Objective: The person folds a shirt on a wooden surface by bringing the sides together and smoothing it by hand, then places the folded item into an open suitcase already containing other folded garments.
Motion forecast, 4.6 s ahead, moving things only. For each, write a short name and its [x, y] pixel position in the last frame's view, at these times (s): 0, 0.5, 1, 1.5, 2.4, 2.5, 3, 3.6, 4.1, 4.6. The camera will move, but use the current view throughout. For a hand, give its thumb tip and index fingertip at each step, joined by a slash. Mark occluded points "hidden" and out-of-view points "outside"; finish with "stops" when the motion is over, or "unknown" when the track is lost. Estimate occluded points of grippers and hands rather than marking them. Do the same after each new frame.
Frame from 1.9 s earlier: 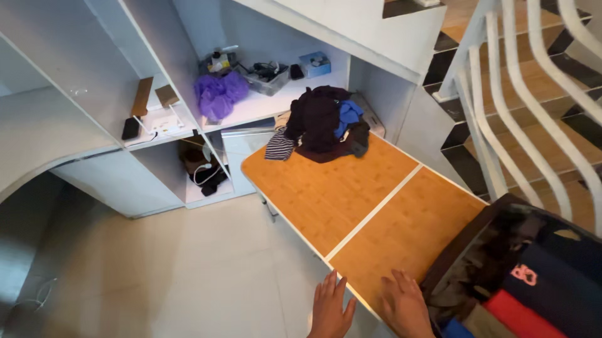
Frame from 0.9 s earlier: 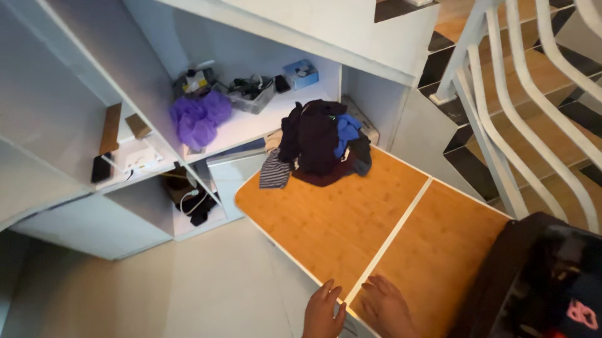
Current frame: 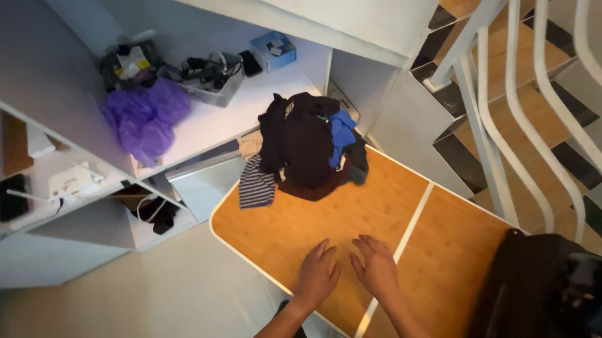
black T-shirt with green and white print: [307, 150] [307, 150] [300, 141] [292, 134] [372, 227] [390, 232] [530, 250] [411, 247] [397, 253] [396, 246]
left hand: [338, 263]/[334, 247] [284, 211]/[282, 201] [276, 196]/[274, 188] [284, 166]/[273, 158] [336, 203]/[339, 203] [355, 201]/[358, 206] [482, 130]/[463, 140] [332, 189]/[326, 175] [310, 225]/[299, 219] [315, 255]/[305, 249]
right hand: [353, 255]/[356, 241] [313, 182]/[322, 172] [305, 148]/[320, 136] [307, 139]/[309, 142] [460, 247]/[456, 247] [489, 264]/[486, 263] outside [369, 266]/[373, 267] [370, 309]/[373, 307] [381, 304]/[392, 295]

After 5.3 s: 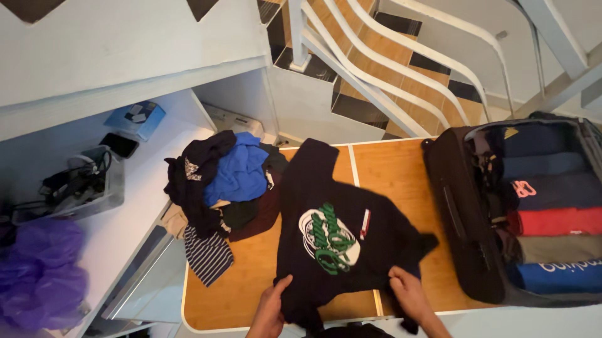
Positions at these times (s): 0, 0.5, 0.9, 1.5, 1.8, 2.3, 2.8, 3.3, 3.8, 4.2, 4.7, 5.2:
black T-shirt with green and white print: [348, 239] [359, 263] [348, 217] [349, 199] [348, 200] [346, 200] [350, 209] [361, 238] [362, 241] [363, 237] [357, 238] [349, 241]
left hand: [289, 277]/[296, 277] [266, 221]/[271, 219] [294, 152]/[289, 150] [286, 245]/[281, 255] [294, 243]/[295, 247] [276, 244]/[273, 248] [278, 260]/[275, 265] [290, 304]/[280, 308] [310, 231]/[300, 231] [314, 197]/[314, 195] [293, 220]/[285, 216] [284, 283]/[270, 259]
right hand: [394, 280]/[393, 278] [418, 230]/[425, 232] [386, 162]/[388, 158] [395, 239]/[395, 239] [385, 235]/[382, 239] [376, 257]/[380, 244] [406, 268]/[411, 262] [425, 287]/[429, 285] [385, 267]/[386, 268] [385, 269]/[384, 270] [389, 264]/[388, 264] [388, 286]/[377, 265]

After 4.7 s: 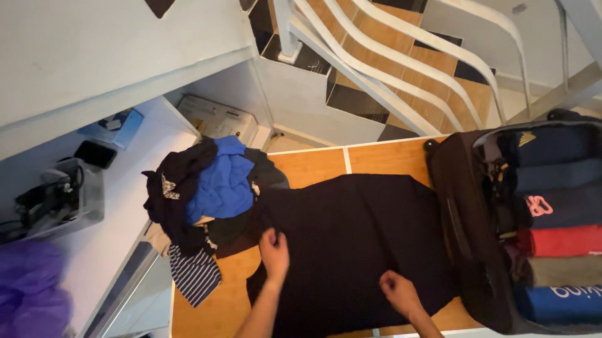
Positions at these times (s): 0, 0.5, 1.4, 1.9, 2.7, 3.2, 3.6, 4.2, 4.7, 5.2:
black T-shirt with green and white print: [350, 253] [342, 254] [334, 252] [338, 247] [338, 254] [342, 260] [337, 263] [337, 267] [334, 273] [337, 260]
left hand: [281, 235]/[273, 231] [273, 301]/[258, 277] [320, 218]/[311, 209] [322, 214]/[300, 198] outside/[364, 325] outside/[346, 336] outside/[336, 333] outside/[261, 318] outside [301, 322]/[298, 317]
right hand: [383, 283]/[382, 282] [382, 305]/[370, 282] [402, 199]/[409, 181] [376, 203]/[384, 184] [412, 311]/[421, 293] outside/[433, 325] outside/[439, 333] outside/[445, 331] outside [441, 313]/[442, 305]

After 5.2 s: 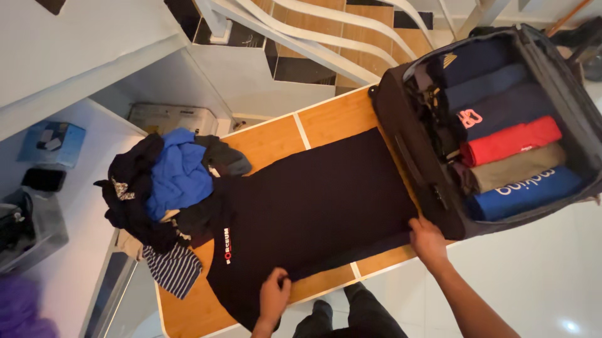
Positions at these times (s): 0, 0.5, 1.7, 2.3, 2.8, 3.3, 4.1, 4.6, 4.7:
black T-shirt with green and white print: [310, 214] [305, 207] [311, 215] [303, 208] [303, 224] [310, 228] [305, 228] stops
left hand: [287, 277]/[285, 274] [282, 252]/[271, 244] [224, 267]/[226, 270] [220, 280]/[216, 284] [216, 315]/[207, 311] [241, 288]/[241, 291] [226, 272]/[226, 273] [239, 286]/[224, 283] [244, 288]/[228, 287]
right hand: [413, 232]/[412, 225] [398, 201]/[395, 192] [269, 258]/[272, 259] [301, 268]/[296, 253] [316, 282]/[314, 269] [266, 277]/[268, 276] [266, 258]/[270, 253] [274, 276]/[283, 264] [276, 278]/[285, 271]

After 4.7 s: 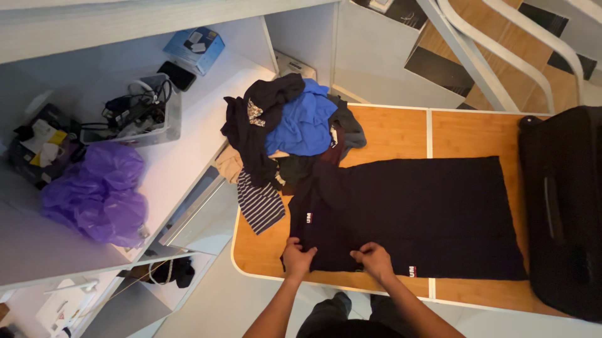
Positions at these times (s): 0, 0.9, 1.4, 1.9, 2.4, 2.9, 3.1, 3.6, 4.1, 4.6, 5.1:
black T-shirt with green and white print: [403, 218] [402, 215] [407, 207] [406, 206] [415, 210] [404, 211] [406, 209] [418, 209] [410, 215] [409, 213] [403, 209]
left hand: [314, 248]/[298, 240] [329, 245]/[324, 232] [371, 235]/[372, 226] [362, 231]/[362, 226] [410, 251]/[399, 229] [414, 260]/[396, 233] [417, 258]/[399, 229] [343, 232]/[323, 220] [320, 196]/[314, 196] [318, 182]/[314, 188] [326, 184]/[328, 190]
right hand: [354, 254]/[362, 252] [371, 252]/[372, 250] [478, 239]/[475, 225] [491, 234]/[498, 231] [452, 238]/[450, 223] [481, 248]/[492, 228] [483, 244]/[497, 226] [421, 229]/[424, 209] [357, 201]/[364, 194] [365, 194]/[364, 191] [456, 165]/[459, 152]

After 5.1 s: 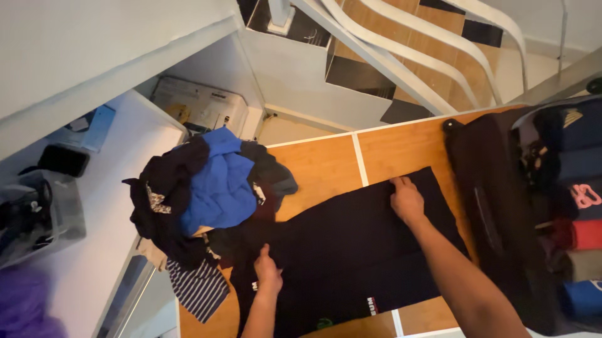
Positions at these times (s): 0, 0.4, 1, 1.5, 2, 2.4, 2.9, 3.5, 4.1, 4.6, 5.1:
black T-shirt with green and white print: [350, 253] [347, 256] [355, 261] [356, 281] [354, 278] [360, 271] [358, 270] [361, 277] [351, 281] [351, 287] [351, 292]
left hand: [266, 242]/[272, 244] [284, 236]/[255, 236] [306, 226]/[308, 214] [330, 288]/[330, 280] [346, 299]/[336, 284] [378, 264]/[367, 240] [378, 261]/[364, 238] [310, 260]/[298, 250] [271, 263]/[261, 258] [261, 279]/[264, 280] [256, 285]/[239, 286]
right hand: [393, 195]/[393, 181] [409, 187]/[403, 175] [417, 187]/[415, 179] [465, 253]/[461, 246] [446, 268]/[444, 255] [371, 255]/[370, 233] [413, 232]/[424, 207] [377, 244]/[381, 229] [278, 284]/[285, 257] [290, 269]/[298, 253] [286, 322]/[283, 307]

